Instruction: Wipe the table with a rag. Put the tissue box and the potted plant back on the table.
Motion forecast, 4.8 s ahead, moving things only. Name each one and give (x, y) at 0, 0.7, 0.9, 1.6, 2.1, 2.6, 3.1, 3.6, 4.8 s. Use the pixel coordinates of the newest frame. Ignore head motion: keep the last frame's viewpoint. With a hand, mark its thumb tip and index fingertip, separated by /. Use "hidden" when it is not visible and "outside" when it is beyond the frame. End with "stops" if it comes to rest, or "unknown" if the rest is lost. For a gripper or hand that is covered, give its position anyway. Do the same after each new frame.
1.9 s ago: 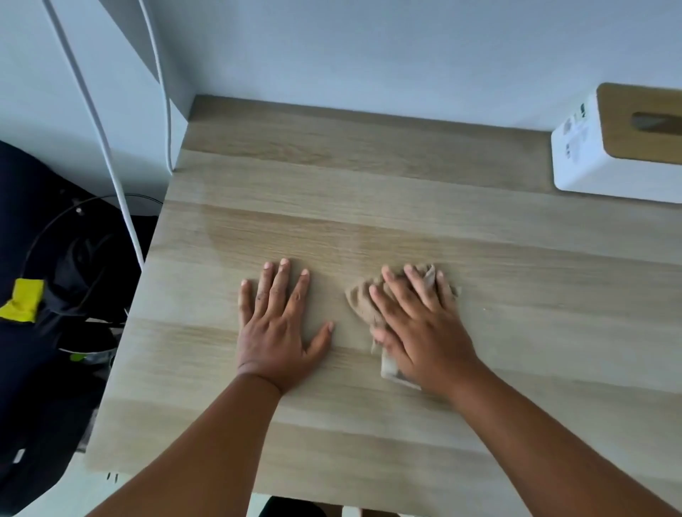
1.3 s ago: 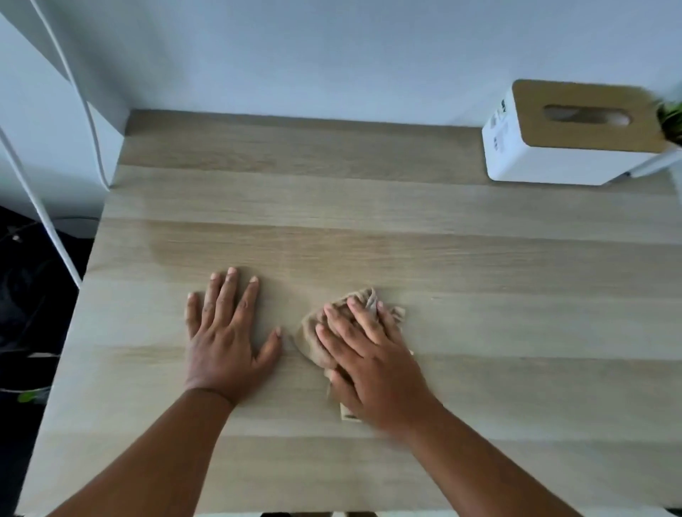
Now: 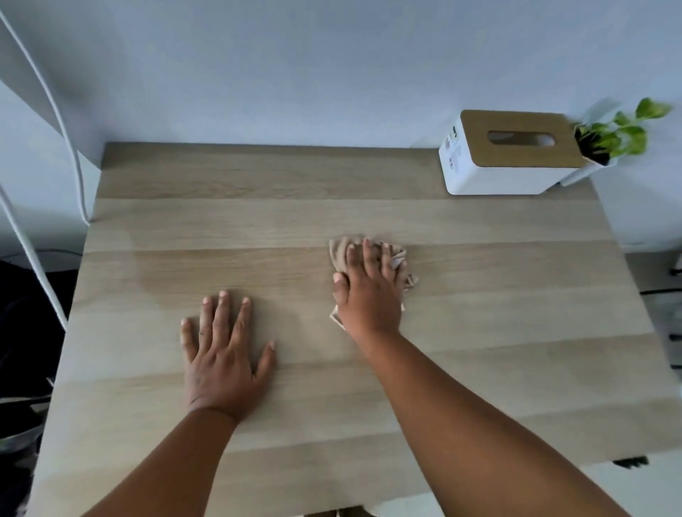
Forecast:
beige rag: (369, 277) (463, 356) (391, 377) (602, 387) (610, 417) (600, 383) (651, 418) (657, 415) (659, 382)
left hand: (267, 344)/(240, 303) (269, 344)/(243, 303) (269, 346)/(242, 304) (449, 449)/(424, 389) (479, 415)/(437, 363) (502, 420)/(447, 372) (468, 395)/(440, 341) (454, 386)/(430, 330) (467, 222)/(441, 187)
right hand: (340, 281)/(351, 255) (427, 338)/(458, 318) (354, 393)/(366, 345) (560, 375)/(578, 350) (565, 435)/(560, 387) (559, 401)/(551, 355) (617, 431)/(608, 384) (613, 411)/(619, 370) (582, 207)/(592, 185)

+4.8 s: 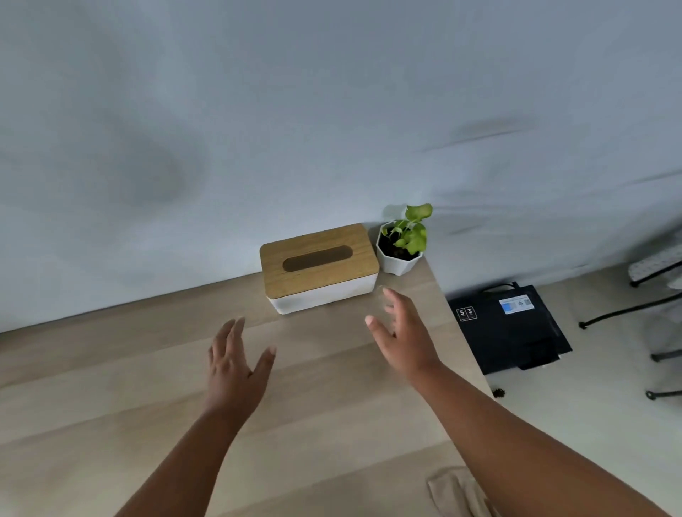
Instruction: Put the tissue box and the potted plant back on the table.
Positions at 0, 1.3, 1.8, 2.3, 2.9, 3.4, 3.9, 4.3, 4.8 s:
beige rag: (458, 495) (458, 495) (458, 495) (458, 495) (458, 495) (458, 495) (458, 495) outside (444, 486)
white tissue box with wooden lid: (320, 268) (272, 282) (177, 309) (151, 308) stops
left hand: (270, 354)/(242, 325) (241, 314)/(215, 290) (135, 342)/(110, 318) (108, 339)/(83, 314) (106, 337)/(83, 313) (112, 350)/(78, 325) (221, 460)/(201, 416) (281, 506)/(262, 456) (281, 431)/(250, 394)
right hand: (370, 318)/(385, 290) (293, 302)/(335, 267) (194, 331)/(243, 290) (164, 329)/(210, 291) (169, 322)/(211, 286) (196, 342)/(223, 305) (325, 450)/(335, 419) outside/(465, 492) (421, 493)/(425, 444)

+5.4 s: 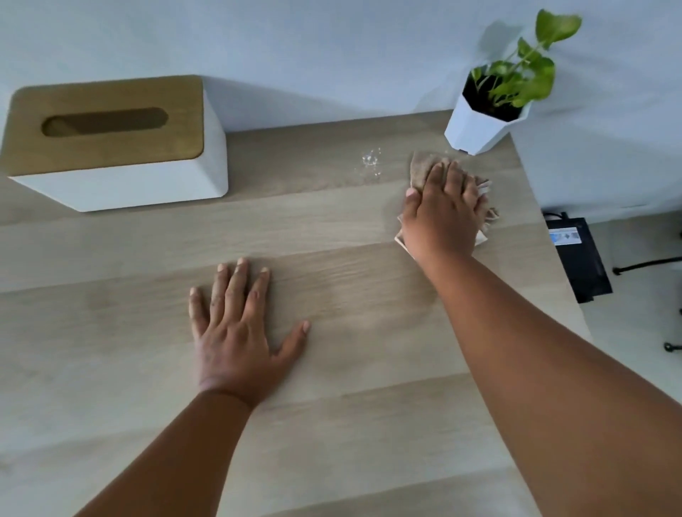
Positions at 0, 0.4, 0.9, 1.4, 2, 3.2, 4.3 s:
beige rag: (445, 200) (401, 181) (374, 182) (405, 201) (452, 286) (385, 224) (396, 150)
left hand: (301, 320)/(258, 271) (301, 320)/(258, 271) (302, 320)/(258, 271) (301, 320)/(259, 272) (279, 317)/(259, 271) (285, 318)/(259, 274) (287, 320)/(260, 274)
right hand: (416, 194)/(442, 170) (375, 181)/(383, 150) (349, 186)/(350, 154) (374, 202)/(390, 172) (440, 293)/(427, 259) (369, 233)/(379, 198) (378, 149)/(392, 124)

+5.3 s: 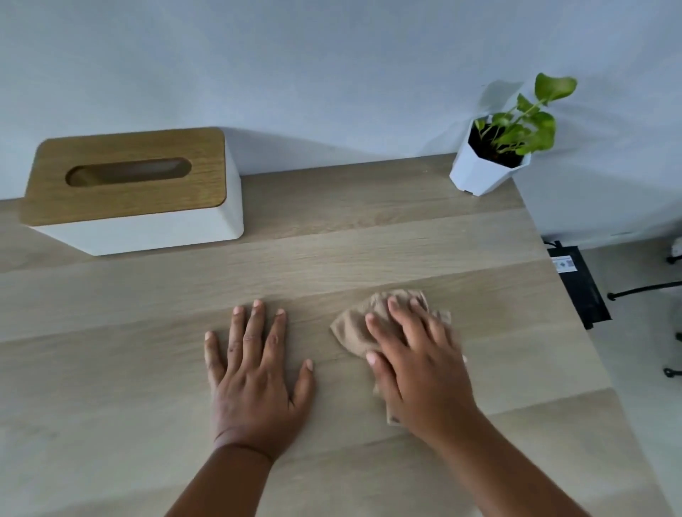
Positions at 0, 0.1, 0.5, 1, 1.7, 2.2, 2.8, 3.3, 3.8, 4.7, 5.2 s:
beige rag: (392, 341) (392, 343) (350, 207) (418, 400) (505, 468) (582, 501) (588, 469) stops
small green plant in white pot: (491, 152) (491, 152) (491, 152) (491, 152) (491, 152) (491, 152) (491, 152) (491, 152) (491, 152) (490, 155) (449, 174)
right hand: (375, 354)/(376, 318) (376, 345)/(377, 318) (332, 208)/(339, 194) (397, 417)/(397, 369) (484, 484)/(481, 427) (561, 512)/(556, 453) (517, 431)/(517, 397) (446, 274)/(482, 250) (449, 191)/(529, 178) (457, 157)/(515, 150) (415, 190)/(474, 167)

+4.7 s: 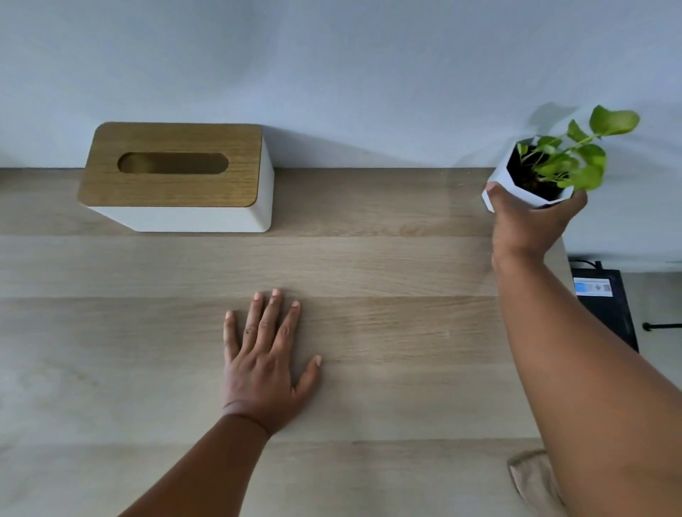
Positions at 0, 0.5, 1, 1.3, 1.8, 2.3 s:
small green plant in white pot: (533, 179) (482, 197) (389, 198) (334, 187) (293, 172) (295, 171)
left hand: (313, 356)/(289, 303) (315, 356)/(290, 304) (254, 360)/(236, 307) (184, 361)/(163, 310) stops
right hand: (496, 179)/(563, 178) (444, 209)/(512, 193) (349, 221)/(410, 198) (296, 213)/(354, 188) (258, 188)/(314, 156) (255, 191)/(317, 156)

